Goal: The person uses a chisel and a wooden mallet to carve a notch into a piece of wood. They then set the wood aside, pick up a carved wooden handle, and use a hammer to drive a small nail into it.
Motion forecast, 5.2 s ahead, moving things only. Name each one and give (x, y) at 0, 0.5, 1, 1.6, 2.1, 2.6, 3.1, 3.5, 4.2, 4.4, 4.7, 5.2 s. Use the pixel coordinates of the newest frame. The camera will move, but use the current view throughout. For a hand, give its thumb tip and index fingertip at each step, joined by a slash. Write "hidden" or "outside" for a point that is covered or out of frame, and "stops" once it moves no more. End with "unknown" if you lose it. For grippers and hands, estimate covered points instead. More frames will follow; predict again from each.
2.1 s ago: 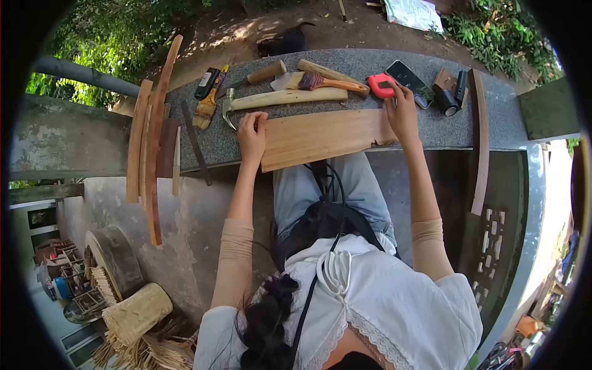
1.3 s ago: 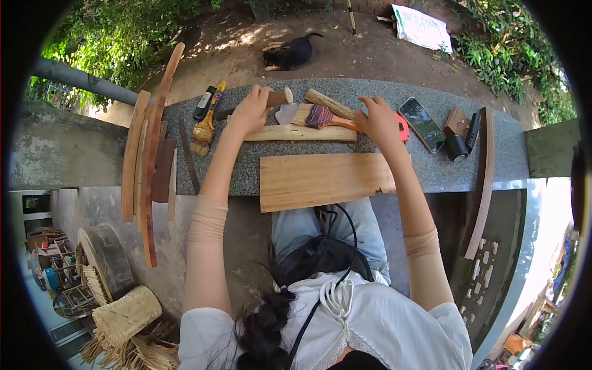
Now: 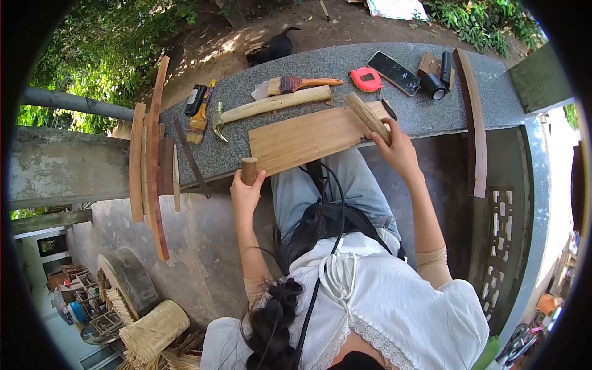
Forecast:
wooden-handled chisel: (249, 174) (221, 181) (368, 130) (355, 119) (323, 121) (296, 123) (270, 130) (260, 135) (377, 131) (371, 127) (358, 125) (318, 125)
wooden stick mallet: (368, 118) (354, 139) (436, 140) (421, 132) (394, 138) (381, 126) (321, 130) (389, 117) (450, 141) (518, 155) (425, 143) (425, 148)
left hand: (264, 171)/(250, 178) (232, 172)/(221, 172) (395, 142)/(389, 130) (383, 123)/(378, 114) (352, 122)/(340, 115) (320, 123)/(313, 111) (294, 128)/(286, 119) (284, 132)/(276, 125) (400, 142)/(396, 136) (398, 135)/(393, 131) (384, 129)/(378, 123) (351, 126)/(335, 121)
right hand: (373, 135)/(384, 124) (359, 157)/(373, 143) (424, 160)/(432, 152) (427, 149)/(424, 146) (386, 150)/(388, 149) (399, 134)/(398, 141) (366, 140)/(364, 139) (385, 121)/(377, 129) (436, 164)/(440, 164) (505, 159)/(503, 165) (451, 154)/(449, 160) (409, 153)/(407, 158)

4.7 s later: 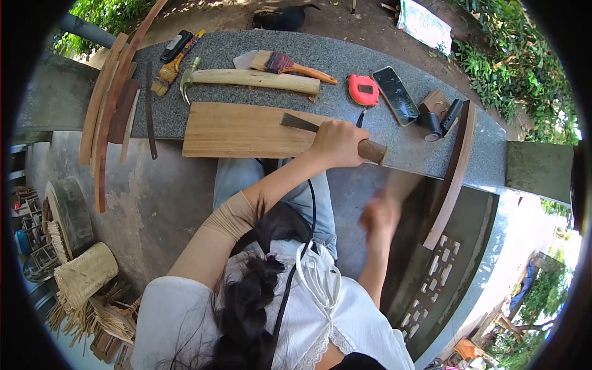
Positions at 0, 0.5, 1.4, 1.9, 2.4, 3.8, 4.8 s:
wooden-handled chisel: (334, 136) (290, 121) (248, 113) (233, 112) (227, 113) (263, 123) (225, 116)
wooden stick mallet: (398, 188) (398, 196) (402, 179) (391, 138) (328, 151) (364, 155) (279, 133)
left hand: (361, 152)/(357, 143) (326, 136)/(311, 123) (276, 120)/(270, 109) (264, 117)/(255, 106) (251, 118)/(245, 108) (297, 135)/(290, 118) (255, 118)/(248, 109)
right hand: (420, 209)/(415, 214) (376, 192)/(373, 195) (354, 161)/(352, 168) (332, 158)/(340, 152) (285, 171)/(291, 170) (343, 191)/(349, 191) (304, 167)/(309, 159)

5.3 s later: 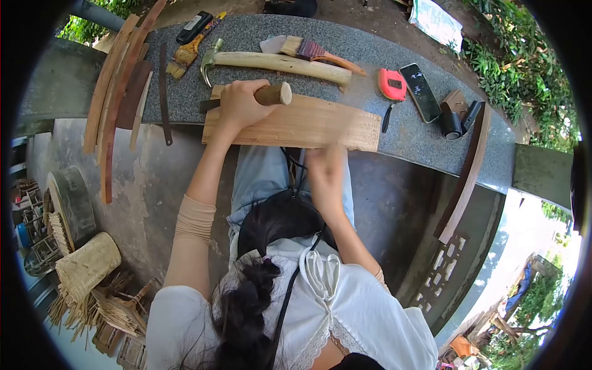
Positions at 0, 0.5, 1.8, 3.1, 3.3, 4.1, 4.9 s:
wooden-handled chisel: (247, 98) (384, 155) (303, 117) (335, 134) (386, 171) (337, 134) (254, 113)
wooden stick mallet: (344, 125) (450, 194) (396, 157) (448, 170) (458, 201) (393, 180) (354, 132)
left hand: (279, 102)/(267, 92) (404, 175)/(401, 163) (337, 131)/(332, 115) (360, 157)/(361, 138) (398, 196)/(399, 187) (360, 148)/(361, 133) (288, 120)/(280, 105)
right hand: (309, 157)/(314, 154) (434, 200)/(430, 204) (379, 188)/(386, 187) (425, 194)/(427, 179) (447, 227)/(453, 217) (411, 207)/(417, 208) (360, 163)/(365, 161)

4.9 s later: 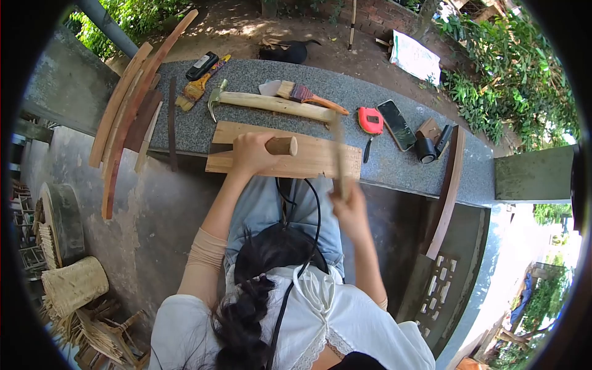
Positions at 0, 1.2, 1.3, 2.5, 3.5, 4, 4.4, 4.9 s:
wooden-handled chisel: (254, 146) (326, 163) (309, 159) (281, 152) (275, 156) (241, 145) (366, 183) (321, 161)
wooden stick mallet: (339, 159) (392, 190) (445, 201) (389, 173) (336, 186) (337, 168) (449, 215) (426, 212)
left hand: (283, 153)/(276, 140) (354, 173)/(347, 166) (344, 171)/(333, 158) (317, 162)/(310, 146) (304, 162)/(301, 144) (271, 146)/(265, 133) (384, 199)/(381, 191) (349, 174)/(345, 164)
right hand: (345, 185)/(349, 184) (401, 214)/(389, 220) (432, 216)/(418, 217) (371, 198)/(368, 208) (345, 214)/(345, 214) (326, 203)/(333, 201) (444, 228)/(433, 227) (413, 225)/(406, 232)

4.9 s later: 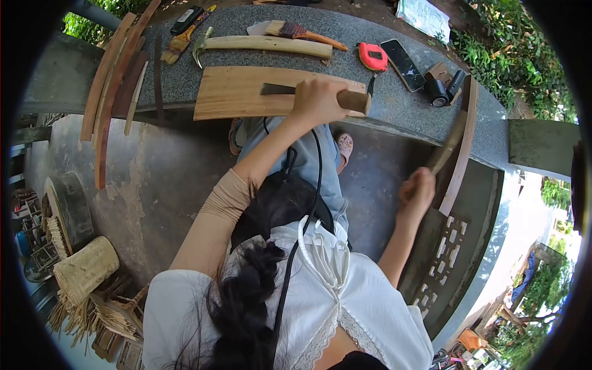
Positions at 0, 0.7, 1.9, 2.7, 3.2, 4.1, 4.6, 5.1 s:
wooden-handled chisel: (316, 95) (242, 78) (287, 99) (270, 143) (288, 167) (323, 114) (278, 101) (223, 97)
wooden stick mallet: (441, 155) (314, 106) (450, 181) (410, 123) (409, 123) (474, 218) (356, 133) (362, 112)
left hand: (350, 109)/(345, 98) (273, 75)/(262, 65) (319, 105)/(315, 90) (296, 136)/(289, 137) (313, 161)/(305, 163) (350, 129)/(352, 115) (304, 107)/(301, 91) (249, 98)/(243, 82)
right hand: (427, 169)/(418, 178) (316, 144)/(323, 139) (417, 159)/(401, 166) (393, 139)/(390, 150) (389, 143)/(387, 154) (470, 199)/(455, 199) (368, 151)/(366, 158) (346, 149)/(349, 151)

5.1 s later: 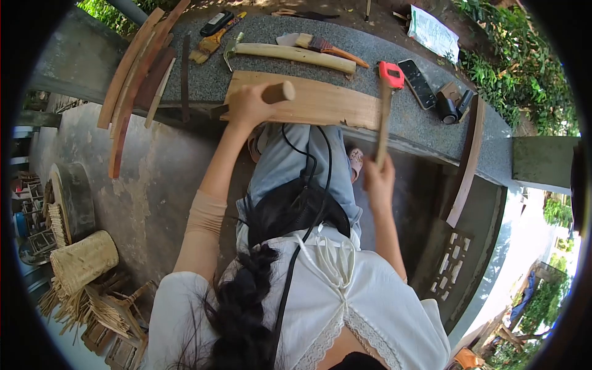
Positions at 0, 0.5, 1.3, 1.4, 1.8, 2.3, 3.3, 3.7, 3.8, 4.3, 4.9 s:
wooden-handled chisel: (253, 100) (260, 115) (372, 125) (363, 124) (321, 103) (277, 94) (368, 115) (381, 122) (386, 126) (332, 104) (281, 88)
wooden stick mallet: (383, 125) (414, 136) (431, 163) (470, 182) (388, 137) (438, 114) (435, 76) (479, 110) (501, 143) (474, 186) (433, 119)
wide light wooden plank: (303, 101) (308, 95) (313, 85) stops
left hand: (278, 104)/(273, 88) (284, 119)/(293, 106) (387, 141)/(392, 133) (384, 139)/(387, 132) (345, 112)/(348, 98) (305, 99)/(303, 87) (388, 131)/(390, 124) (400, 136)/(402, 130) (403, 141)/(405, 135) (358, 114)/(358, 103) (307, 87)/(300, 80)
right hand: (367, 158)/(370, 160) (397, 157)/(398, 163) (420, 179)/(415, 188) (468, 199)/(451, 195) (398, 165)/(392, 173) (419, 137)/(410, 143) (424, 96)/(432, 102) (463, 123)/(459, 127) (488, 150)/(480, 149) (446, 167)/(437, 170) (408, 140)/(402, 148)

